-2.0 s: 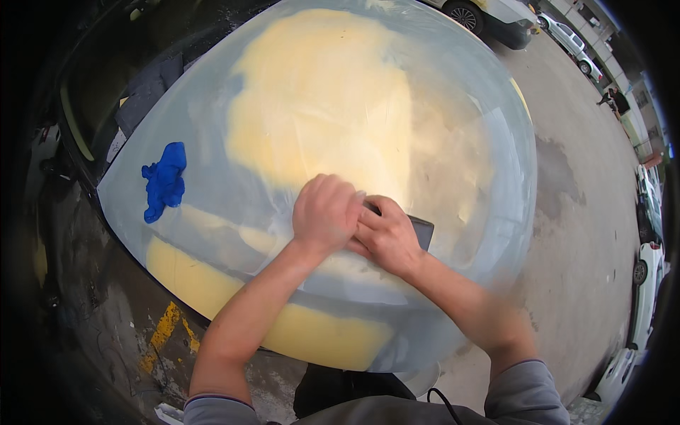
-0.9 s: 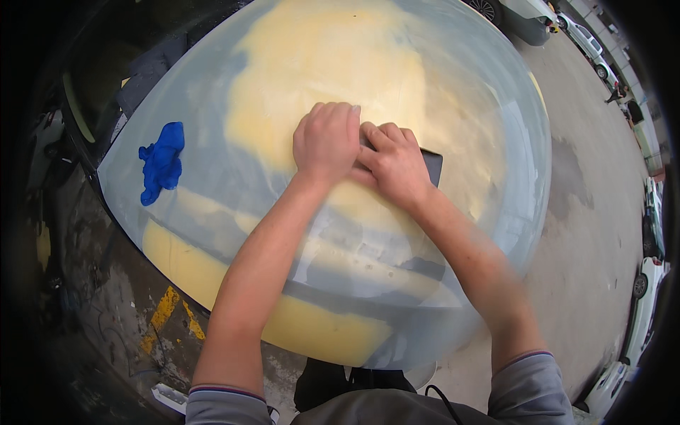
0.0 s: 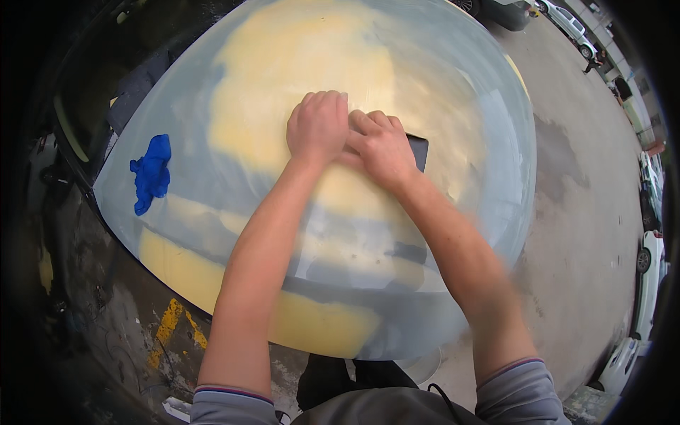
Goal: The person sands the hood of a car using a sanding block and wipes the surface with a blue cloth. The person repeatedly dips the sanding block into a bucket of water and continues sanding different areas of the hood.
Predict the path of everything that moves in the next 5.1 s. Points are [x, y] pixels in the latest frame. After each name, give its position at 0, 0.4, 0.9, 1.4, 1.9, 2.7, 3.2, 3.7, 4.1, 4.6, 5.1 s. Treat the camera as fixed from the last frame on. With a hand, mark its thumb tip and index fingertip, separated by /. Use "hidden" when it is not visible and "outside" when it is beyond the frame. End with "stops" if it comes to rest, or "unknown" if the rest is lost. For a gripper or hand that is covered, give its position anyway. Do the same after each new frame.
black sanding block: [367, 142] [367, 129] [358, 127] [361, 127] [379, 169] [383, 212] [353, 176] [340, 149] [371, 171] [334, 127] [328, 133]
left hand: [339, 112]/[335, 121] [345, 96]/[340, 107] [339, 83]/[333, 99] [344, 85]/[337, 93] [363, 128]/[352, 139] [352, 167]/[347, 176] [324, 135]/[318, 145] [315, 110]/[310, 122] [342, 128]/[336, 138] [307, 94]/[301, 109] [302, 102]/[299, 115]
right hand: [339, 167]/[344, 152] [342, 153]/[347, 135] [335, 145]/[339, 127] [339, 145]/[342, 123] [371, 190]/[358, 167] [376, 225]/[354, 210] [345, 196]/[325, 177] [339, 174]/[323, 156] [363, 190]/[345, 173] [334, 154]/[315, 138] [324, 162]/[310, 143]

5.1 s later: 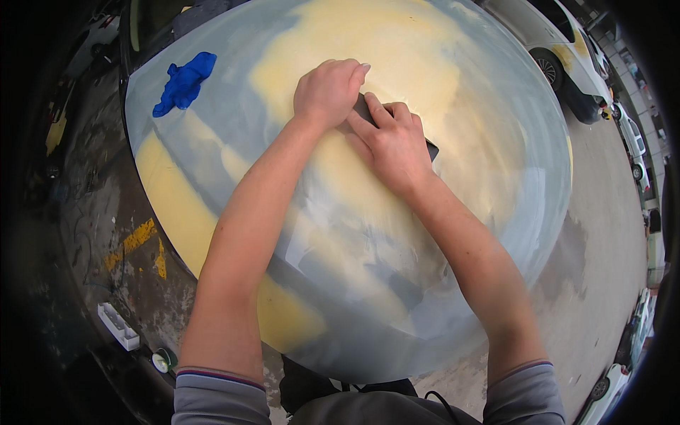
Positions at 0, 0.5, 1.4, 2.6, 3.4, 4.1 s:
black sanding block: [373, 121] [376, 114] [392, 133] [389, 158] [391, 221] [402, 122]
left hand: [361, 80]/[353, 92] [358, 76]/[349, 91] [382, 95]/[371, 107] [387, 107]/[377, 119] [384, 164]/[372, 171] [382, 82]/[371, 94]
right hand: [356, 146]/[351, 122] [360, 146]/[348, 122] [376, 162]/[367, 134] [374, 179]/[371, 154] [370, 232]/[364, 209] [377, 152]/[374, 129]

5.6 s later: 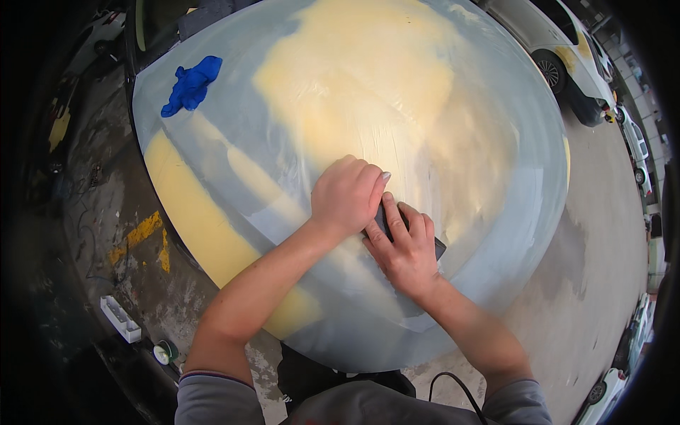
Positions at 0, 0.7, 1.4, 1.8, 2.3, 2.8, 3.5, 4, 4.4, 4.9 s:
black sanding block: [388, 221] [372, 120] [378, 181] [388, 212] [391, 233] [510, 375] [336, 399] [311, 358] [316, 370] [322, 365]
blue cloth: [191, 86] [191, 86] [191, 86] [191, 86] [191, 86] [190, 81] [340, 381] [312, 355] [329, 366] [323, 352]
left hand: [377, 165]/[371, 172] [359, 80]/[351, 96] [365, 121]/[356, 133] [377, 150]/[368, 160] [385, 189]/[374, 195] [194, 85]/[184, 70] [344, 377]/[333, 367] [322, 351]/[317, 344] [333, 365]/[331, 359] [327, 348]/[327, 341]
right hand: [371, 224]/[364, 198] [358, 152]/[350, 126] [364, 193]/[354, 167] [372, 220]/[361, 194] [379, 251]/[368, 231] [509, 375]/[522, 365] [349, 393]/[343, 389] [326, 355]/[323, 352] [327, 362]/[324, 359] [335, 362]/[330, 361]

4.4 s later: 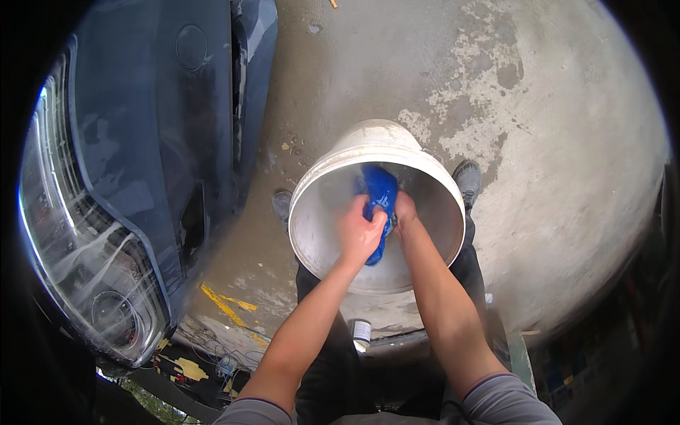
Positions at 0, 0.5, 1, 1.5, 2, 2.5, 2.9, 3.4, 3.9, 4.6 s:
black sanding block: [391, 219] [385, 205] [435, 230] hidden hidden hidden hidden hidden hidden hidden
blue cloth: [377, 207] [369, 185] [241, 364] hidden [67, 333] hidden hidden [55, 324] hidden hidden
left hand: [377, 200]/[367, 192] [363, 173]/[355, 166] [195, 395]/[164, 311] unknown
right hand: [388, 190]/[377, 193] [388, 179]/[390, 182] [447, 210]/[434, 206] unknown

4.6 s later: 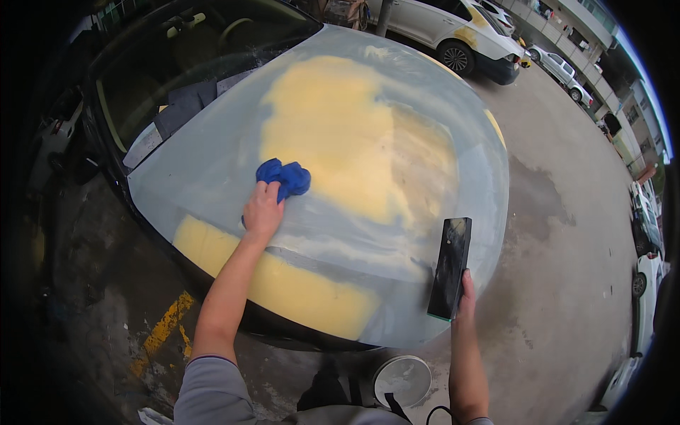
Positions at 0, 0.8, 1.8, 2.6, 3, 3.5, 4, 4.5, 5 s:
black sanding block: [449, 268] [391, 187] [371, 158] [382, 200] [390, 212] [373, 192] [355, 157] [357, 154] [368, 173]
blue cloth: [279, 183] [279, 183] [255, 198] [242, 209] [241, 212] [247, 208] [252, 200] [255, 196] [249, 203]
left hand: [281, 200]/[277, 187] [294, 178]/[284, 169] [266, 207]/[249, 198] [259, 212]/[242, 202] [257, 214]/[241, 204] [263, 211]/[247, 201] [267, 206]/[250, 196] [269, 206]/[252, 195] [263, 210]/[247, 199]
right hand: [465, 271]/[450, 260] [383, 196]/[377, 178] [355, 173]/[346, 160] [369, 209]/[358, 194] [377, 220]/[365, 206] [361, 199]/[350, 186] [340, 169]/[331, 156] [341, 170]/[333, 155] [357, 185]/[348, 171]

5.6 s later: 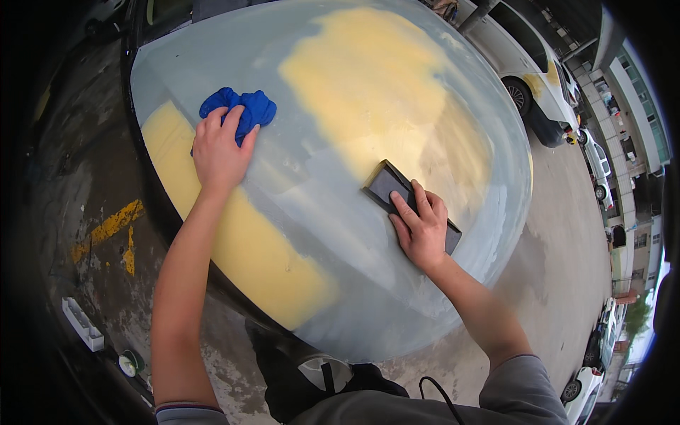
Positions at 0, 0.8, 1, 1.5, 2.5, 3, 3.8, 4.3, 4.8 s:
black sanding block: [413, 207] [389, 156] [387, 156] [373, 125] [358, 67] [377, 74] [393, 157] [424, 138] [427, 126]
blue cloth: [236, 116] [239, 116] [242, 115] [240, 110] [250, 101] [253, 101] [249, 93] [480, 132] [298, 97]
left hand: [253, 128]/[241, 109] [260, 127]/[248, 107] [260, 127]/[248, 107] [256, 121]/[243, 100] [260, 114]/[246, 92] [262, 113]/[249, 92] [267, 103]/[260, 82] [460, 147]/[458, 122] [302, 116]/[295, 91]
right hand: [392, 202]/[390, 179] [377, 162]/[374, 139] [368, 157]/[364, 133] [356, 129]/[350, 108] [330, 74]/[328, 58] [350, 82]/[346, 65] [373, 156]/[371, 133] [391, 151]/[391, 133] [405, 127]/[407, 108]

